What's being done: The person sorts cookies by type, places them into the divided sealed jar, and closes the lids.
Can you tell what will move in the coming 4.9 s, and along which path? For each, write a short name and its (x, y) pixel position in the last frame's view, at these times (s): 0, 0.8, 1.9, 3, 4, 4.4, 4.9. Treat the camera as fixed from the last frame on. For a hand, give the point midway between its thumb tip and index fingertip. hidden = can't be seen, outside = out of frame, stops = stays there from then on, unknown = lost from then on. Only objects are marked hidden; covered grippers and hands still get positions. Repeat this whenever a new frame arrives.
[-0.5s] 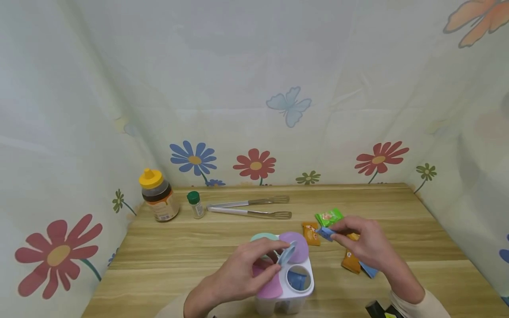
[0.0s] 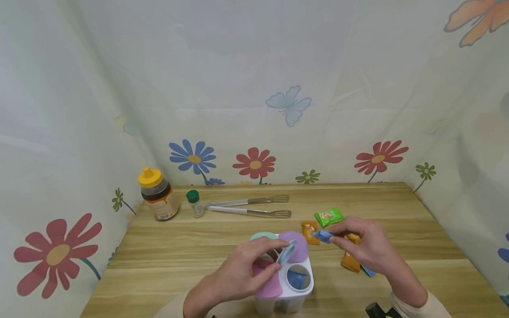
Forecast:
blue cookie packet: (324, 237) (317, 248) (304, 263) (296, 277) stops
right hand: (322, 236) (317, 247) (306, 259) (296, 275) (297, 274) (296, 268) (307, 258)

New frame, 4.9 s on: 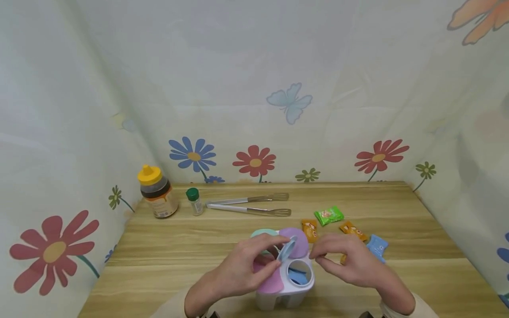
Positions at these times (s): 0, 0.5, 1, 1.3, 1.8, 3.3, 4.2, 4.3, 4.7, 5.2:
right hand: (307, 256) (320, 240) (327, 232) (330, 229) (336, 226) (351, 226) (360, 236) (361, 236) (363, 237) (365, 238)

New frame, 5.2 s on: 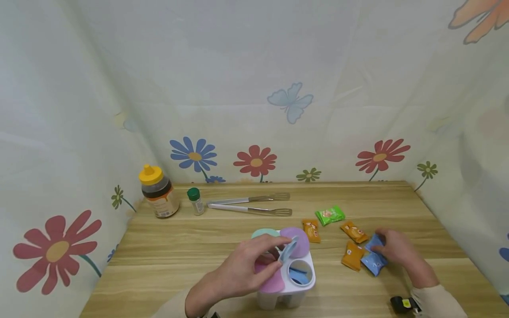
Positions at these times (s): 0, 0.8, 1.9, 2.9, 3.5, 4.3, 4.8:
blue cookie packet: (375, 244) (375, 245) (373, 240) (355, 231) (342, 234) (330, 238) (322, 246)
right hand: (366, 238) (364, 239) (368, 234) (351, 223) (340, 224) (328, 231) (322, 237)

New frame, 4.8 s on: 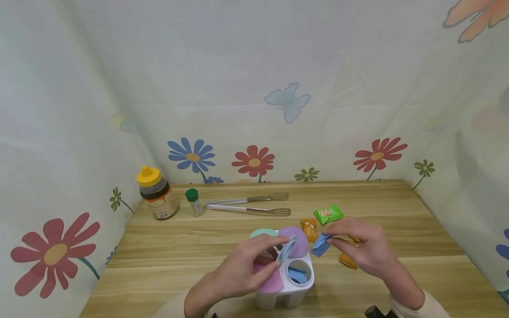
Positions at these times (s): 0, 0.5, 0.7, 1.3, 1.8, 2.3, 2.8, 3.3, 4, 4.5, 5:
blue cookie packet: (321, 245) (316, 249) (313, 251) (303, 261) (299, 269) (297, 273) (296, 274) (293, 272) (298, 272) stops
right hand: (321, 236) (315, 240) (313, 242) (304, 251) (298, 259) (294, 273) (294, 274) (299, 279) (302, 269) (304, 256) (313, 246)

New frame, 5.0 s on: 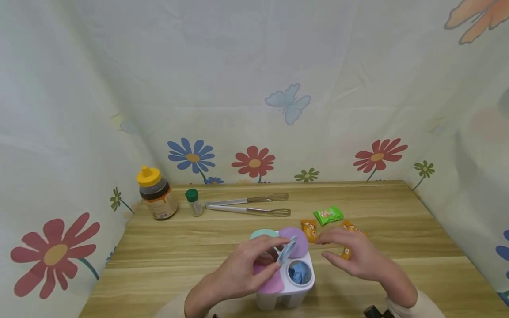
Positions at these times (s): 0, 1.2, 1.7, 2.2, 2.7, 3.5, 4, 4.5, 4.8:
right hand: (313, 247) (332, 236) (336, 237) (343, 237) (349, 238) (360, 248) (358, 250) (360, 253) (360, 254)

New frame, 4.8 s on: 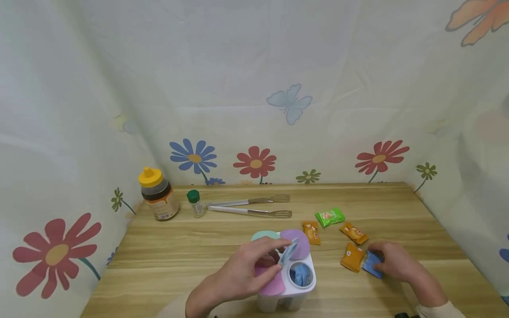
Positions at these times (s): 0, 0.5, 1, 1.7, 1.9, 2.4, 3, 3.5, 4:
blue cookie packet: (373, 263) (373, 263) (373, 263) (371, 262) (367, 260) (362, 257) (354, 252) (350, 249) (346, 247)
right hand: (362, 256) (362, 255) (362, 256) (367, 260) (362, 259) (357, 254) (350, 248) (346, 243) (344, 240)

